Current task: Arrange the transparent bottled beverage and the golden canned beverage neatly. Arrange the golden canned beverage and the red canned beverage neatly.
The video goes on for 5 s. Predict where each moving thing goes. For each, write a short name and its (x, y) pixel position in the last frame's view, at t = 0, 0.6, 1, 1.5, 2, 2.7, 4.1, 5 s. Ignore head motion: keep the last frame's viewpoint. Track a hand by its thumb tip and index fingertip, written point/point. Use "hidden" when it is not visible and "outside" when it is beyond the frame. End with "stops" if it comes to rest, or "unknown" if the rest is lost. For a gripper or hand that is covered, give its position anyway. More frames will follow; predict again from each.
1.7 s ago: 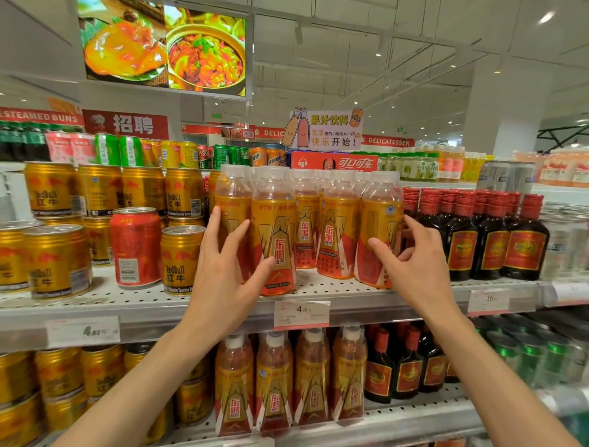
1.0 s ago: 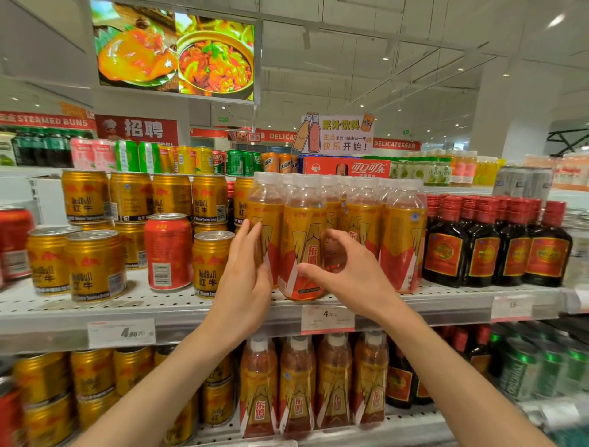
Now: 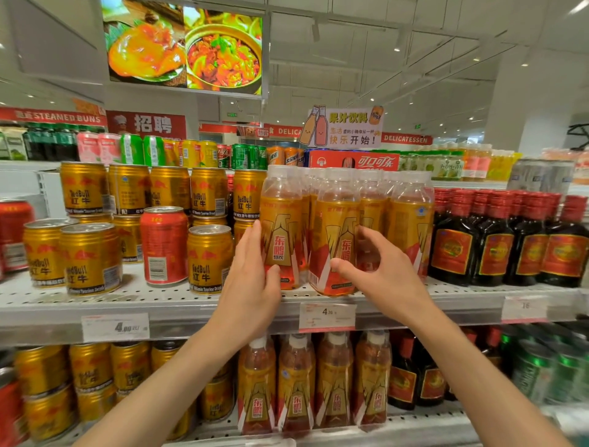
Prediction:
clear bottle of amber drink: (281, 228) (294, 229) (302, 229) stops
clear bottle of amber drink: (335, 233) (341, 234) (349, 234) stops
red Wanglaoji can: (165, 245) (165, 245) (165, 245) (165, 245) (165, 245) (165, 245) (167, 248) (205, 264)
gold Red Bull can: (44, 252) (44, 252) (44, 252) (44, 252) (44, 252) (44, 252) (55, 249) (132, 245)
gold Red Bull can: (91, 258) (91, 258) (91, 258) (91, 258) (91, 258) (91, 258) (94, 258) (163, 251)
left hand: (275, 262)/(257, 214) (291, 261)/(272, 213) (302, 265)/(281, 213) (296, 278)/(287, 242) (217, 375)/(221, 352) (50, 351)/(57, 332) (59, 268)/(55, 210) (122, 258)/(118, 213)
right hand: (331, 259)/(357, 219) (341, 259)/(364, 222) (349, 258)/(373, 223) (374, 280)/(382, 259) (316, 371)/(318, 355) (161, 354)/(165, 341) (129, 240)/(176, 198) (170, 256)/(216, 214)

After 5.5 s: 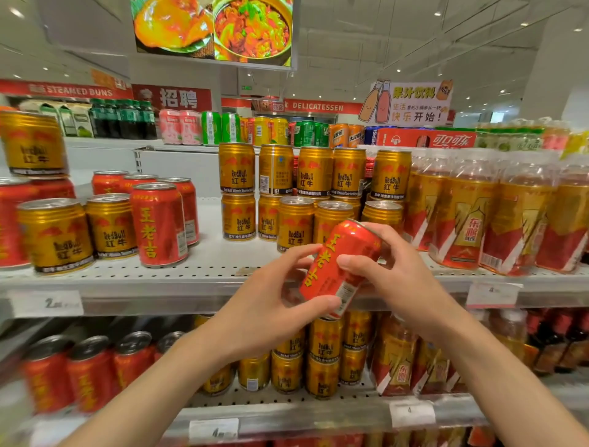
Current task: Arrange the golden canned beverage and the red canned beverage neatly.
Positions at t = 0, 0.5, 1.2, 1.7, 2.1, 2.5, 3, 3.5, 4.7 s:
red Wanglaoji can: (339, 268) (192, 254) (70, 242) (23, 238) outside outside (36, 240) (65, 233) outside
gold Red Bull can: (55, 235) (55, 235) (55, 235) (55, 235) (55, 235) (69, 234) (125, 247) (232, 229) (235, 218)
gold Red Bull can: (112, 225) (112, 225) (112, 225) (112, 225) (112, 225) (112, 225) (112, 225) (112, 225) (98, 225)
left hand: (339, 297)/(329, 239) (162, 284)/(166, 227) (34, 273)/(60, 210) outside outside outside (23, 262)/(5, 212) (55, 250)/(41, 208) outside
right hand: (338, 259)/(351, 223) (179, 244)/(204, 212) (136, 218)/(177, 208) (135, 235)/(175, 208) (26, 226)/(42, 200) (18, 234)/(57, 216) (80, 239)/(121, 222) (207, 220)/(231, 205) (62, 226)/(85, 208)

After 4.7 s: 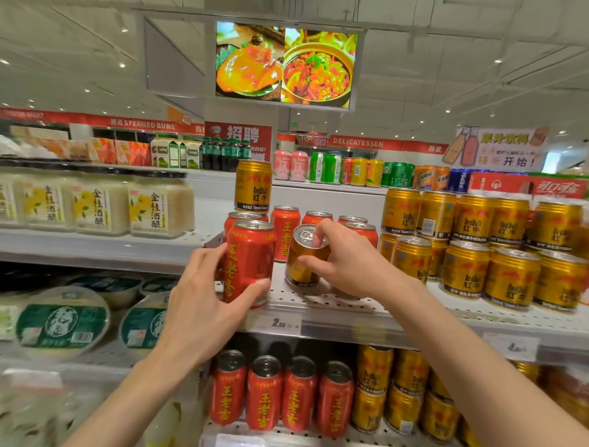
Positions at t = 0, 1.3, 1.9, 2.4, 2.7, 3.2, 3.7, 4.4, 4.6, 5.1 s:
red Wanglaoji can: (248, 263) (303, 252) (300, 245) stops
gold Red Bull can: (411, 259) (411, 259) (411, 259) (411, 259) (411, 259) (415, 264) (431, 265) stops
gold Red Bull can: (306, 256) (387, 282) (385, 280) (467, 291) (492, 281) (475, 282) (481, 282) (470, 283) stops
left hand: (269, 284)/(239, 240) (318, 262)/(290, 228) (354, 298)/(341, 273) (460, 326)/(429, 284) (482, 310)/(442, 275) (476, 293)/(417, 230) (488, 294)/(444, 234) (430, 319)/(424, 293) (370, 333)/(369, 312) (280, 299)/(281, 279)
right hand: (298, 256)/(313, 242) (377, 267)/(394, 256) (387, 267)/(403, 260) (470, 273)/(482, 274) (477, 267)/(484, 249) (517, 273)/(533, 250) (512, 273)/(527, 250) (498, 330)/(490, 314) (457, 347)/(451, 337) (354, 302)/(351, 295)

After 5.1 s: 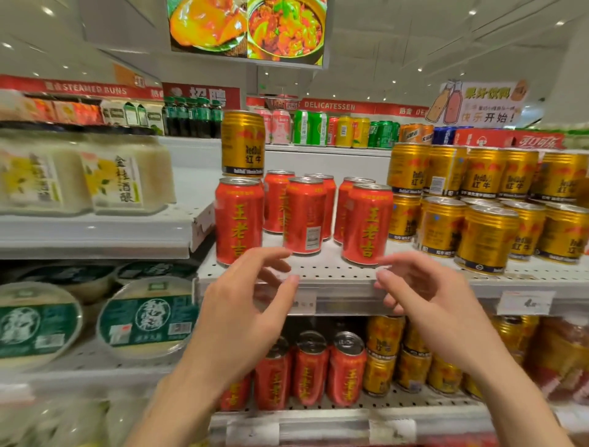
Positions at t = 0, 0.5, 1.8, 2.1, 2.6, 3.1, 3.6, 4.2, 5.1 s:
gold Red Bull can: (243, 143) (243, 143) (292, 148) (320, 211) (421, 224) (550, 218) (562, 247) (536, 244) (544, 243)
left hand: (297, 278)/(296, 255) (250, 211)/(238, 178) (253, 208)/(235, 172) (305, 248)/(284, 205) (436, 260)/(407, 221) (588, 250)/(543, 216) (529, 240)/(493, 208) (527, 245)/(487, 193) (521, 259)/(488, 216)
right hand: (380, 274)/(376, 266) (338, 238)/(339, 223) (298, 129)/(324, 123) (337, 197)/(356, 193) (455, 208)/(462, 204) outside/(588, 197) (583, 237)/outside (587, 241)/(574, 201) outside

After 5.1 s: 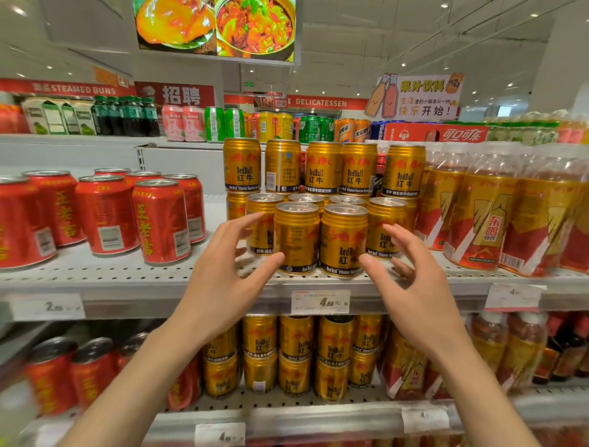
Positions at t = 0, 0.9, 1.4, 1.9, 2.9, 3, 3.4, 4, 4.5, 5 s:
red Wanglaoji can: (108, 214) (108, 214) (108, 214) (96, 216) (30, 223) (29, 224) (22, 222) (33, 224) (38, 224) (43, 231)
red Wanglaoji can: (20, 222) (20, 222) (20, 222) (27, 224) (37, 227) (38, 226) (36, 235) stops
red Wanglaoji can: (161, 221) (161, 221) (161, 221) (161, 221) (161, 221) (161, 221) (161, 221) (103, 226) (78, 225) (87, 226)
left hand: (284, 256)/(266, 211) (34, 344)/(39, 326) outside outside/(13, 178) outside/(7, 176) outside/(8, 177) outside/(34, 164) (24, 201)/(62, 181) (20, 204)/(63, 181) (75, 201)/(107, 184)
right hand: (363, 258)/(379, 221) (170, 354)/(167, 347) (47, 231)/(60, 226) (52, 194)/(93, 176) (16, 200)/(51, 177) (18, 202)/(53, 177) (98, 175)/(126, 161) (84, 201)/(96, 183) (105, 164)/(117, 159) (161, 190)/(183, 175)

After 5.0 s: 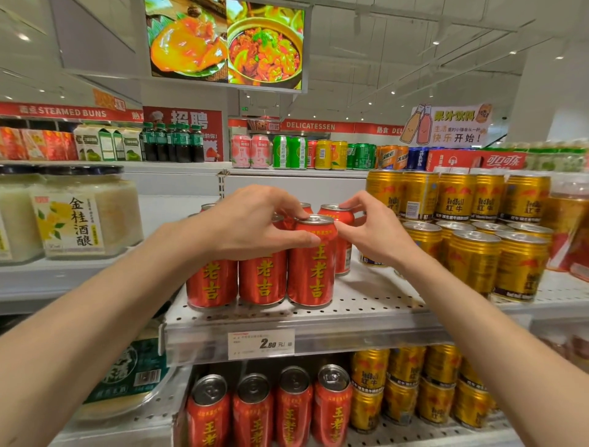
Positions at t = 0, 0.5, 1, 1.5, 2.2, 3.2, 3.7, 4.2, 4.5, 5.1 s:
red Wanglaoji can: (339, 238) (362, 255) (358, 259) stops
red Wanglaoji can: (249, 212) (249, 212) (249, 212) (249, 212) (249, 212) (249, 212) (259, 206) (264, 210) stops
left hand: (321, 237)/(309, 219) (322, 235)/(310, 218) (320, 235)/(311, 213) (262, 239)/(261, 213) (242, 189)/(239, 188) (257, 197)/(249, 192) (271, 206)/(264, 200) (279, 207)/(273, 202) (270, 193)/(266, 198) (278, 262)/(266, 213)
right hand: (330, 221)/(341, 207) (367, 234)/(363, 211) (360, 237)/(356, 217) (301, 241)/(304, 216) (308, 186)/(304, 191) (300, 195)/(299, 200) (305, 205)/(300, 214) (306, 206)/(302, 219) (310, 202)/(308, 210) (333, 242)/(326, 212)

